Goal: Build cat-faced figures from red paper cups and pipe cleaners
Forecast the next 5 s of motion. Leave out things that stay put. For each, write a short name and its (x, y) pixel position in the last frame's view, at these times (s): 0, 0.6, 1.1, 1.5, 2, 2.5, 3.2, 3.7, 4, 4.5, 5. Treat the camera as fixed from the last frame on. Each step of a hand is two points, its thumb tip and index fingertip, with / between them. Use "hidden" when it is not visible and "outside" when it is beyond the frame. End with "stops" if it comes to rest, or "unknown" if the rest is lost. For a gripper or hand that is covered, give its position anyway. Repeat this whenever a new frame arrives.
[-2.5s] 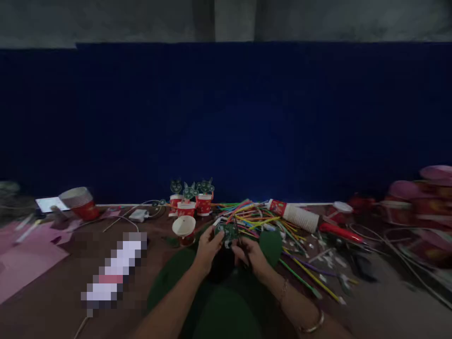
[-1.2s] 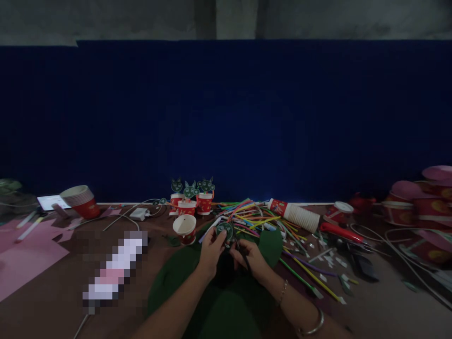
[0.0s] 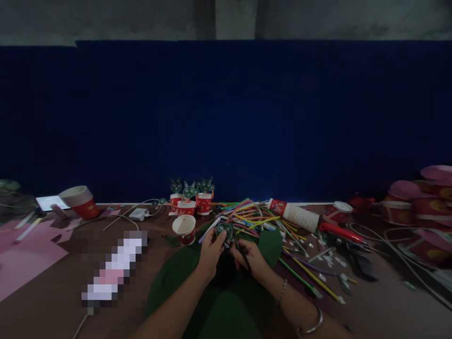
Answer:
green paper cat face: (225, 232) (225, 232) (224, 232) (223, 228) (224, 284) stops
dark scissors: (238, 248) (238, 247) (238, 246) (246, 238) (252, 235) (254, 233) (251, 238) (248, 242) (245, 242) (242, 247) (233, 252)
small tape roll: hidden hidden hidden (232, 245) (232, 245) (232, 245) (233, 248) (225, 242) (224, 240) (220, 243) (226, 246)
left hand: (227, 231)/(225, 233) (228, 231)/(225, 234) (228, 231)/(221, 236) (225, 228)/(220, 232) (218, 254)/(219, 246) (222, 221)/(224, 219) (235, 257)/(232, 234) (222, 249)/(226, 227) (223, 247)/(226, 228) (219, 250)/(224, 233) (227, 252)/(234, 238)
right hand: (229, 248)/(234, 255) (229, 249)/(234, 255) (229, 249)/(235, 255) (236, 239)/(237, 237) (241, 235)/(250, 236) (245, 234)/(253, 237) (240, 236)/(244, 241) (237, 240)/(247, 246) (235, 243)/(246, 245) (236, 245)/(246, 252) (230, 261)/(229, 255)

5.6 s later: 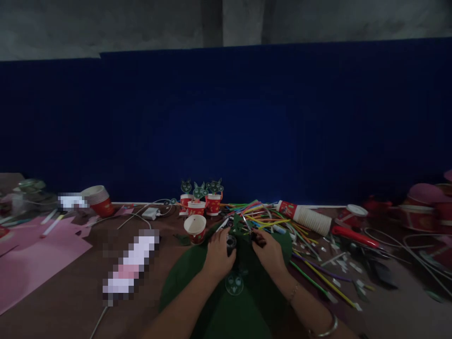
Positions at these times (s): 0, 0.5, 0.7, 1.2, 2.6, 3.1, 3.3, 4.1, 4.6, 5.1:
dark scissors: (254, 235) (254, 238) (252, 238) (257, 238) (258, 244) stops
yellow pipe cleaner: hidden hidden hidden hidden (258, 200) (241, 232) (241, 231) (242, 229) (242, 232) (247, 235)
yellow pipe cleaner: hidden hidden hidden hidden hidden hidden hidden (257, 230) (257, 238) (260, 242)
left hand: (232, 250)/(231, 229) (226, 250)/(232, 226) (221, 248)/(230, 226) (223, 232)/(226, 217) (248, 240)/(243, 219) (247, 231)/(250, 235) (246, 230)/(249, 233) (247, 231)/(248, 235) (249, 231)/(251, 237) (255, 234)/(256, 239)
right hand: (254, 241)/(252, 231) (257, 242)/(251, 234) (258, 242)/(250, 236) (261, 229)/(259, 229) (256, 201)/(253, 205) (270, 226)/(265, 226) (267, 221)/(262, 220) (245, 222)/(247, 230) (248, 216)/(242, 221) (245, 222)/(243, 228)

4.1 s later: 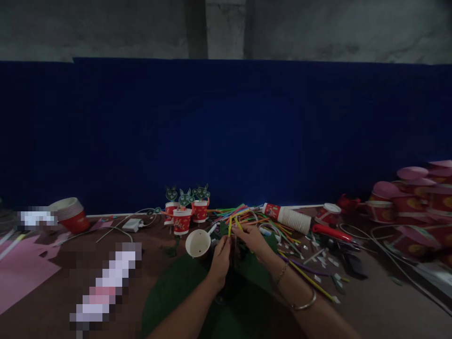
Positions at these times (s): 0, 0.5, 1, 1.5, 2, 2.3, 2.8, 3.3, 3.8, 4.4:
yellow pipe cleaner: (230, 235) (229, 239) (234, 241) (235, 250) (231, 253) (235, 241) (234, 246) (234, 250) (232, 249) (236, 255)
yellow pipe cleaner: (244, 235) (244, 244) (248, 248) (241, 229) (253, 239) (245, 243) (237, 246) (237, 241) (243, 233) (242, 252)
left hand: (234, 237)/(235, 241) (236, 237)/(238, 244) (241, 240)/(244, 245) (236, 237)/(241, 238) (231, 235)/(233, 243) (246, 243)/(246, 238) (240, 238)/(240, 238) (240, 239)/(244, 245) (239, 235)/(241, 241) (242, 239)/(248, 246)
right hand: (232, 228)/(234, 236) (235, 222)/(230, 227) (232, 228)/(230, 235) (242, 235)/(236, 237) (243, 215)/(239, 222) (232, 227)/(231, 236) (236, 229)/(237, 235) (237, 227)/(235, 227) (249, 211)/(248, 216) (239, 225)/(239, 229)

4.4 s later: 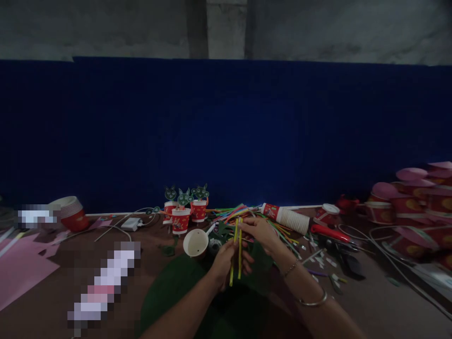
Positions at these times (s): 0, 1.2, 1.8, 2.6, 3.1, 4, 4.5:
yellow pipe cleaner: (234, 254) (233, 264) (232, 262) (246, 272) (228, 254) (224, 255) (223, 254)
yellow pipe cleaner: (240, 251) (234, 264) (235, 262) (252, 272) (232, 255) (226, 255) (226, 254)
left hand: (240, 239)/(246, 246) (239, 239)/(242, 248) (244, 242)/(244, 249) (260, 267)/(257, 280) (237, 235)/(238, 244) (238, 239)/(237, 237) (237, 237)/(237, 235)
right hand: (237, 225)/(237, 229) (231, 232)/(227, 227) (234, 228)/(233, 228) (230, 245)/(224, 241) unknown

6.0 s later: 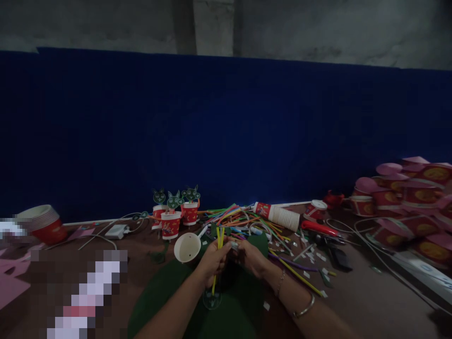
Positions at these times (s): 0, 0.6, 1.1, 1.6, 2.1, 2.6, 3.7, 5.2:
left hand: (232, 242)/(231, 241) (229, 240)/(228, 240) (230, 241)/(230, 240) (231, 242)/(230, 240) (228, 239)/(226, 239) (231, 241)/(228, 241) (232, 246)/(228, 250) (229, 243)/(225, 250)

